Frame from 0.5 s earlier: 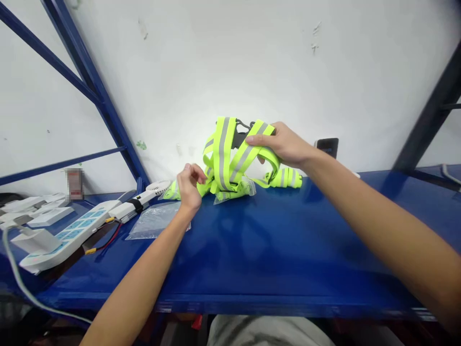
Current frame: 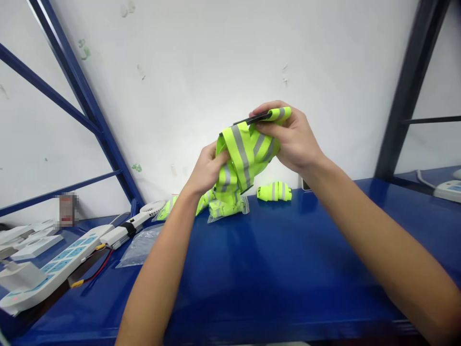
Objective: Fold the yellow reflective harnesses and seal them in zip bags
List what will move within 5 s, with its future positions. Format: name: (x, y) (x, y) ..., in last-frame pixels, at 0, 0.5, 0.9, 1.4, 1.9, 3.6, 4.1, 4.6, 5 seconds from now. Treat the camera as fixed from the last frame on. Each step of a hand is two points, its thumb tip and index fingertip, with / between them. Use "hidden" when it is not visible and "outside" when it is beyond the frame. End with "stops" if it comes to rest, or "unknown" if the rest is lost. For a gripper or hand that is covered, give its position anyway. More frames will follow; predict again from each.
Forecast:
yellow reflective harness: (245, 154) (239, 184) (238, 189) (242, 149) (262, 130) (271, 227) (251, 223) (243, 206) (251, 227)
left hand: (236, 149)/(240, 151) (228, 163)/(229, 152) (226, 168)/(226, 156) (246, 142)/(224, 113) (269, 165)/(262, 141) (257, 207)/(265, 203) (228, 188)/(254, 197) unknown
right hand: (252, 127)/(253, 119) (251, 153)/(241, 133) (248, 186)/(231, 172) (240, 148)/(240, 137) (263, 111)/(260, 91) (256, 180)/(247, 170) (249, 242)/(253, 244) (251, 195)/(251, 205) (257, 218)/(258, 219)

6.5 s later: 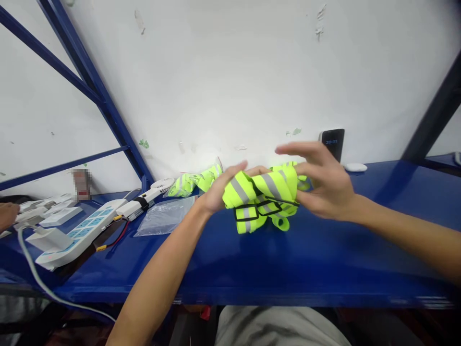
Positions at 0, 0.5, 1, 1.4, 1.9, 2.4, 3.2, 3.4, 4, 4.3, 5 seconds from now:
yellow reflective harness: (262, 195) (250, 181) (258, 184) (260, 193) (255, 198) (269, 220) (243, 188) (259, 189) (261, 211) (260, 221) (267, 186)
left hand: (247, 160)/(275, 179) (244, 180)/(255, 180) (259, 190)/(258, 180) (257, 189)/(255, 186) (238, 171)/(251, 173) unknown
right hand: (284, 185)/(279, 185) (255, 134)/(252, 133) (260, 134)/(263, 130) (260, 148)/(256, 128) (262, 162)/(254, 150) (279, 173)/(264, 160) (270, 210)/(254, 201) (272, 214)/(256, 211) (273, 216)/(266, 217) (273, 222)/(268, 223) (274, 180)/(266, 167)

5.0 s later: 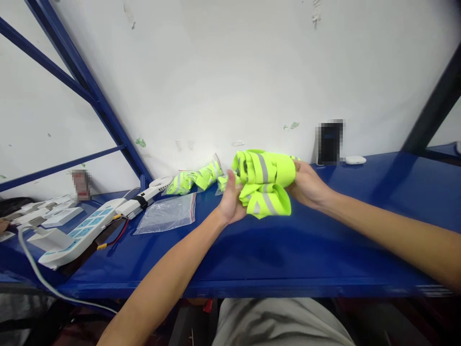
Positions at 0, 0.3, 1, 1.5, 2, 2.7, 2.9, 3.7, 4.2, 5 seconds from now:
yellow reflective harness: (264, 181) (268, 179) (265, 171) (281, 165) (284, 170) (274, 166) (276, 163) (277, 183) (273, 180) (251, 215)
left hand: (239, 169)/(264, 174) (278, 197)/(279, 188) (266, 197)/(266, 191) (273, 218)/(274, 214) (282, 217)/(277, 206) (244, 188)/(241, 189) (238, 192)/(245, 181) (274, 227)/(288, 213) (267, 212)/(269, 202) (230, 190)/(242, 181)
right hand: (271, 175)/(263, 162) (272, 167)/(269, 156) (278, 167)/(273, 156) (292, 149)/(289, 140) unknown

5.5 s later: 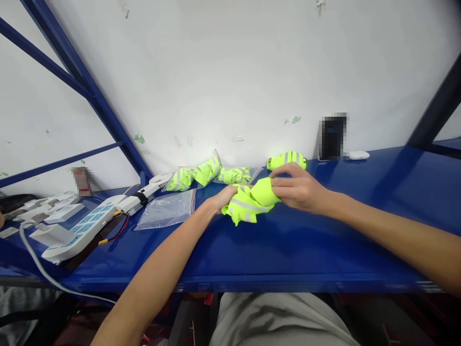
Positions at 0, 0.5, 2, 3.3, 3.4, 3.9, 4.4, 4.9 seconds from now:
yellow reflective harness: (252, 200) (257, 192) (255, 193) (261, 179) (262, 178) (263, 196) stops
clear zip bag: (167, 210) (167, 210) (167, 210) (184, 204) (209, 202) (224, 201) (229, 187) (229, 190)
left hand: (250, 191)/(257, 186) (247, 191)/(251, 178) (246, 182)/(247, 170) (210, 199)/(203, 209) (229, 201)/(224, 211) (241, 191)/(237, 202) (258, 210)/(257, 193) (260, 216)/(260, 179)
right hand: (273, 190)/(271, 201) (266, 204)/(258, 167) (263, 205)/(248, 179) (259, 196)/(258, 167) (260, 195)/(260, 164) (266, 211)/(254, 187) (267, 202)/(261, 181) (265, 204)/(260, 184)

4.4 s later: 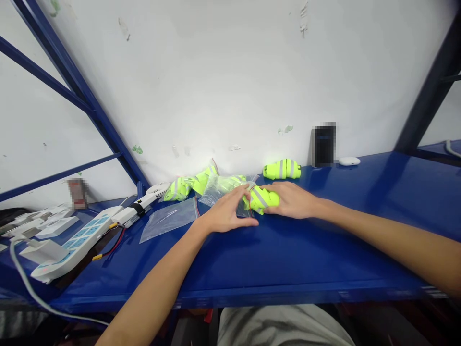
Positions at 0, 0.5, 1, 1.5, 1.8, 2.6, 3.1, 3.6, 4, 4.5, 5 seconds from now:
yellow reflective harness: (262, 199) (260, 201) (258, 204) (264, 205) (256, 201) (234, 213) (235, 231) (235, 236) (237, 234) stops
clear zip bag: (225, 197) (226, 200) (226, 205) (227, 203) (232, 208) (232, 215) (237, 233) (237, 238) stops
left hand: (255, 219)/(254, 201) (258, 224)/(256, 187) (259, 225)/(258, 189) (263, 220)/(263, 187) (266, 220)/(256, 188) (273, 210)/(272, 187) (255, 197)/(250, 211) (257, 208)/(250, 208) (250, 197)/(250, 207) (255, 198)/(252, 208) (255, 199)/(255, 207)
right hand: (264, 210)/(258, 189) (262, 212)/(257, 192) (260, 216)/(258, 196) (254, 200)/(259, 195) (262, 198)/(255, 187) (257, 209)/(261, 222) (257, 215)/(259, 217) (255, 222)/(255, 212) (256, 208)/(266, 219) (255, 207)/(261, 216) (257, 207)/(258, 211)

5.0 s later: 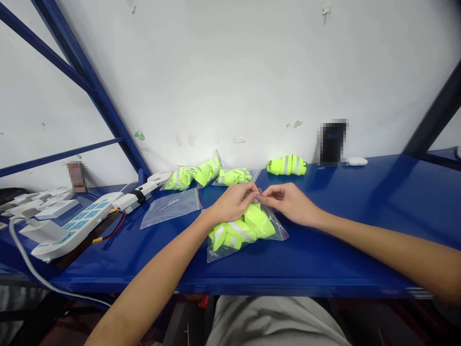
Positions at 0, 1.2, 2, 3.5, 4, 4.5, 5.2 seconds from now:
yellow reflective harness: (241, 227) (250, 193) (249, 198) (261, 251) (262, 253) (239, 198) (235, 164)
clear zip bag: (243, 228) (249, 190) (249, 195) (263, 257) (262, 257) (238, 190) (235, 164)
left hand: (260, 192)/(259, 201) (247, 164)/(245, 163) (265, 171)/(263, 177) (270, 294)/(255, 303) (270, 296)/(254, 312) (141, 159)/(169, 158) (215, 183)/(208, 190)
right hand: (261, 200)/(261, 205) (273, 173)/(277, 176) (275, 173)/(275, 177) (302, 303)/(318, 309) (296, 292)/(298, 307) (255, 173)/(267, 187) (276, 176)/(277, 168)

